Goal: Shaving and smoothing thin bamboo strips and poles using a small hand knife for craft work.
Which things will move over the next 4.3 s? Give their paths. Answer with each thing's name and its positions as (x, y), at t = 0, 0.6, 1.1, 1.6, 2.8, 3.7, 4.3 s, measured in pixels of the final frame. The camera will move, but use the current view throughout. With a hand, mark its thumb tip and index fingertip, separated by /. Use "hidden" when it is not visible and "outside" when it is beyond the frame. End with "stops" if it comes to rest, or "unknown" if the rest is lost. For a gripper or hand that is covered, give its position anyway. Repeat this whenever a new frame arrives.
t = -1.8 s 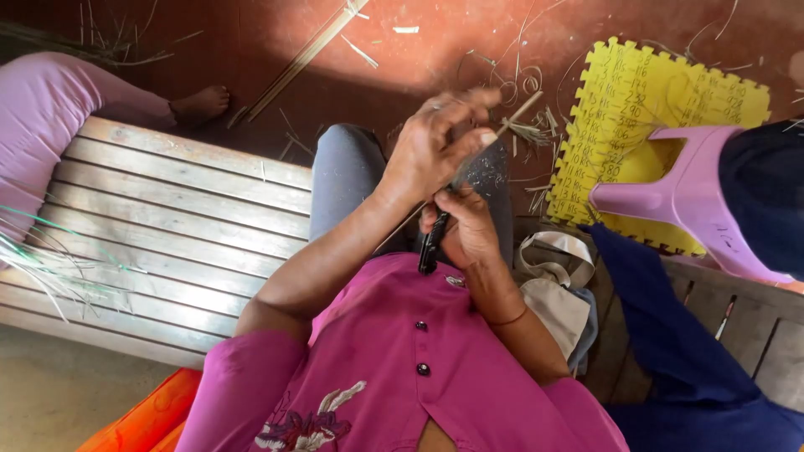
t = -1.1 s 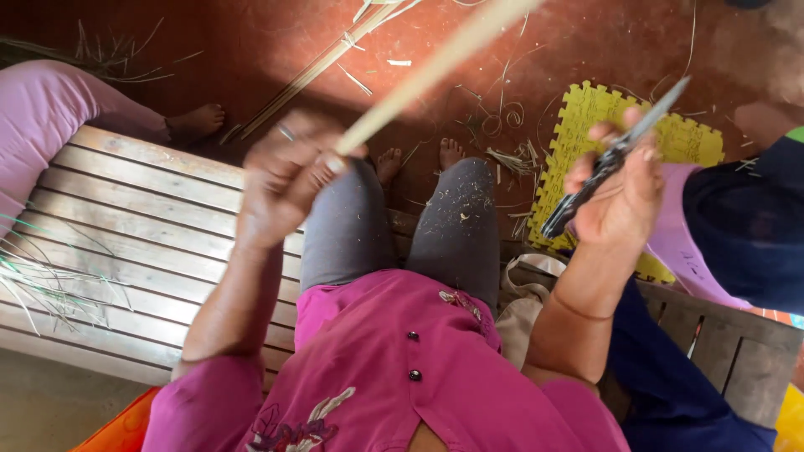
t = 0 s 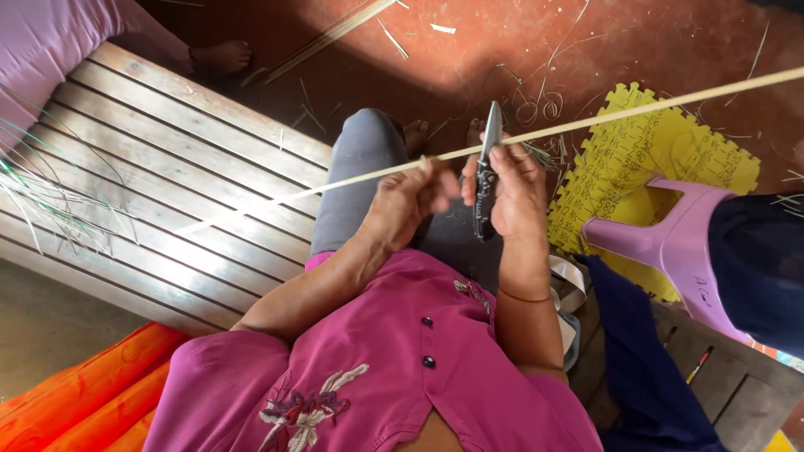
black-handled folding knife: (486, 171) (569, 175) (518, 207) (513, 202) (499, 195) stops
long thin bamboo strip: (471, 151) (630, 134) (591, 153) (537, 172) (500, 192) (430, 223) (497, 194)
left hand: (429, 161)/(449, 167) (438, 211)/(446, 213) (477, 198)/(476, 204) (445, 220)/(447, 221) (428, 229)/(424, 233) (331, 271)/(332, 279) (484, 198)/(480, 203)
right hand: (495, 151)/(485, 131) (582, 155)/(570, 140) (520, 207)/(524, 199) (515, 205)/(518, 197) (499, 201)/(505, 194) stops

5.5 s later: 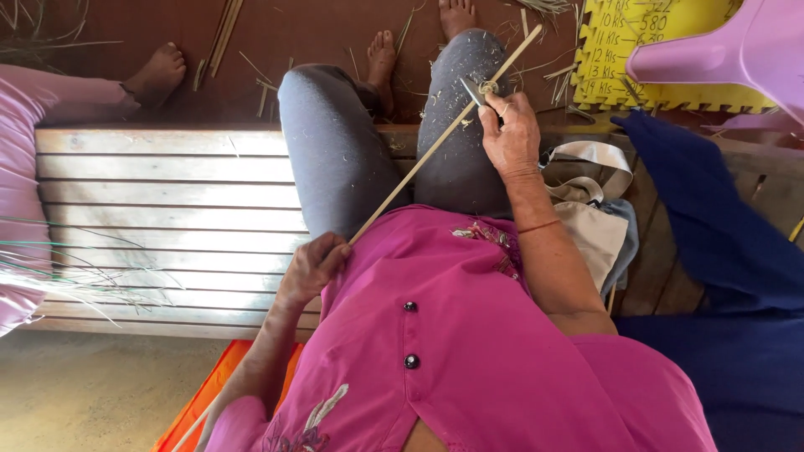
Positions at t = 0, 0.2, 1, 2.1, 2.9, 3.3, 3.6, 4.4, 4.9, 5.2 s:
black-handled folding knife: (477, 98) (481, 96) (476, 100) (517, 124) (452, 185) (478, 200) (529, 192) (562, 157) (427, 188) (386, 197)
long thin bamboo strip: (371, 220) (358, 235) (456, 124) (404, 113) (396, 176) (385, 207) (370, 230) (344, 236) (343, 164) (381, 157)
left hand: (346, 246)/(346, 255) (335, 259)/(335, 269) (452, 129)/(453, 134) (392, 121)/(407, 123) (394, 172)/(413, 156) (377, 209)/(398, 199) (357, 231)/(375, 220) (333, 239)/(345, 227) (340, 175)/(342, 165) (358, 179)/(359, 172)
right hand: (482, 106)/(485, 94) (489, 103)/(490, 91) (481, 108)/(484, 95) (503, 115)/(516, 92) (453, 169)/(431, 123) (481, 181)/(454, 145) (536, 172)/(511, 137) (564, 127)/(558, 139) (421, 176)/(405, 134) (375, 180)/(354, 153)

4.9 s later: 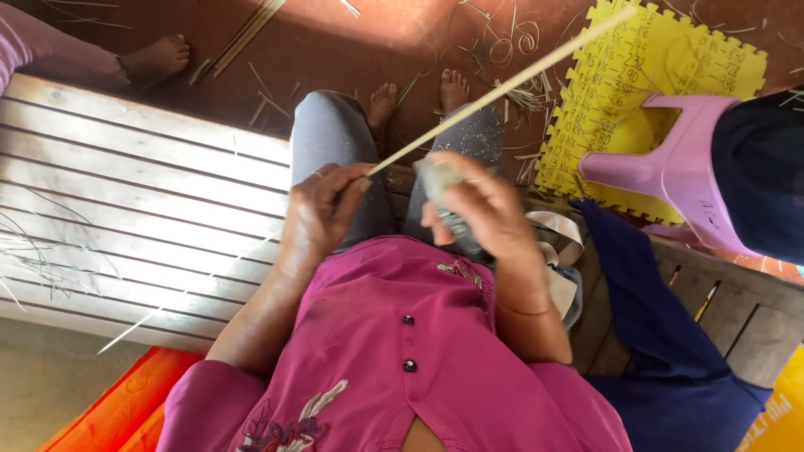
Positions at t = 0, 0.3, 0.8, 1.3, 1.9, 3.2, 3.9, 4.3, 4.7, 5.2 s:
black-handled folding knife: (445, 207) (408, 207) (453, 199) (492, 181) (488, 170) (505, 186) (535, 176) (468, 201) (479, 223) (466, 225)
long thin bamboo strip: (373, 171) (411, 171) (378, 197) (352, 209) (356, 193) (363, 228) (333, 230) (403, 203) (490, 174) (485, 183)
left hand: (367, 180)/(372, 172) (384, 187)/(387, 181) (370, 204)/(376, 198) (344, 214)/(349, 205) (351, 201)/(357, 196) (355, 236)/(359, 234) (322, 237)/(328, 234) (389, 216)/(404, 199) (474, 193)/(505, 164) (467, 216)/(504, 183)
right hand: (443, 195)/(434, 158) (402, 190)/(389, 162) (452, 178)/(439, 161) (491, 159)/(481, 141) (487, 149)/(479, 146) (502, 165)/(495, 144) (544, 152)/(547, 107) (468, 187)/(452, 151) (492, 215)/(513, 157) (476, 221)/(508, 166)

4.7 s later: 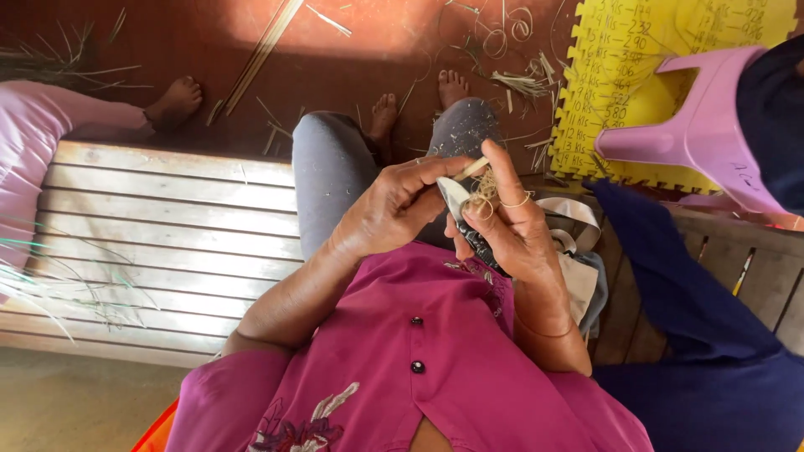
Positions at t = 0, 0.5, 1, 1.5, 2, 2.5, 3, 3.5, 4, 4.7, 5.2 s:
black-handled folding knife: (466, 221) (457, 225) (456, 226) (458, 217) (456, 216) (459, 216) (462, 217) (463, 219) (493, 212) (464, 227) (463, 220)
long thin bamboo strip: (467, 172) (465, 181) (466, 189) (466, 189) (464, 188) (462, 192) (464, 193) (307, 272) (446, 161) (472, 183) (473, 181)
left hand: (451, 192)/(476, 161) (447, 217)/(476, 179) (446, 219)/(470, 193) (457, 219)/(468, 209) (451, 212)/(453, 214) (449, 213)/(448, 213) (455, 216)/(459, 207) (455, 216)/(455, 195) (438, 175)/(456, 152) (453, 219)/(483, 180) (454, 205)/(478, 192)
right hand: (478, 212)/(490, 152) (467, 220)/(491, 161) (467, 218)/(489, 163) (472, 215)/(487, 168) (469, 211)/(479, 167) (479, 209)/(476, 174) (473, 213)/(473, 179) (475, 211)/(471, 182) (500, 194)/(519, 140) (468, 215)/(482, 161) (475, 207)/(486, 162)

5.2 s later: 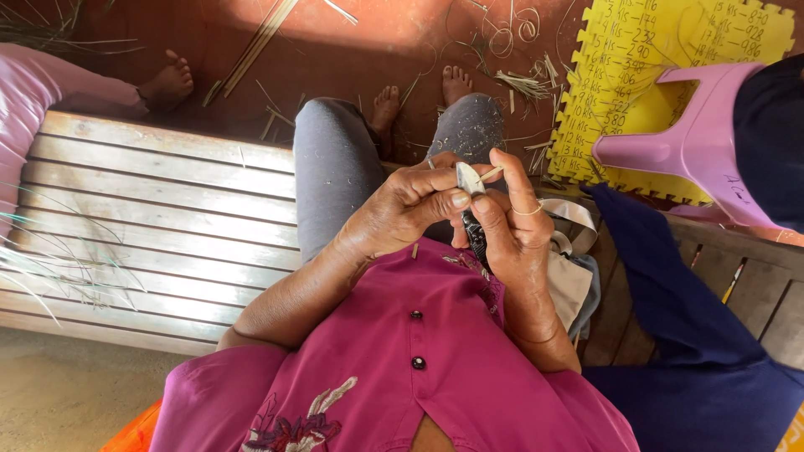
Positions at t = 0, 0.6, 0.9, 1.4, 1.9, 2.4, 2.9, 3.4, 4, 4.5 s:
black-handled folding knife: (472, 213) (478, 206) (474, 208) (474, 206) (478, 198) (486, 211) (481, 223) (486, 221) (494, 214) (491, 216)
long thin bamboo strip: (487, 175) (489, 172) (487, 169) (486, 169) (486, 162) (471, 156) (476, 182) (478, 185) (311, 269) (485, 176)
left hand: (468, 197)/(493, 185) (473, 191)/(482, 201) (470, 190)/(473, 216) (470, 188)/(473, 215) (476, 178)/(477, 200) (452, 167)/(475, 147) (451, 209)/(473, 171) (465, 208)/(472, 175) (475, 198)/(478, 179) (458, 195)/(477, 180)
right hand: (485, 201)/(500, 156) (488, 192)/(495, 160) (485, 197)/(497, 155) (485, 187)/(493, 150) (489, 183)/(493, 151) (494, 198)/(517, 136) (489, 214)/(488, 160) (489, 213)/(482, 170) (497, 207)/(484, 172) (496, 205)/(491, 160)

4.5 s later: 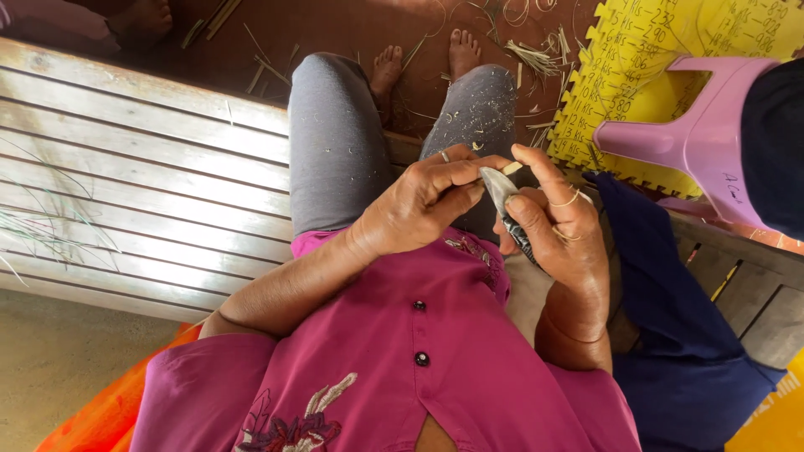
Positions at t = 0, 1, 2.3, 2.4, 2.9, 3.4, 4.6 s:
black-handled folding knife: (509, 211) (501, 217) (507, 219) (505, 219) (503, 217) (501, 213) (561, 202)
left hand: (479, 187)/(501, 174) (491, 201)/(498, 192) (502, 193)/(516, 183) (507, 191)/(519, 183) (508, 183)/(519, 187) (508, 187)/(514, 191) (486, 173)/(509, 146)
right hand: (515, 200)/(515, 150) (506, 209)/(511, 173) (512, 205)/(522, 159) (510, 204)/(522, 158) (505, 201)/(521, 153) (508, 195)/(518, 159) (584, 182)/(601, 141)

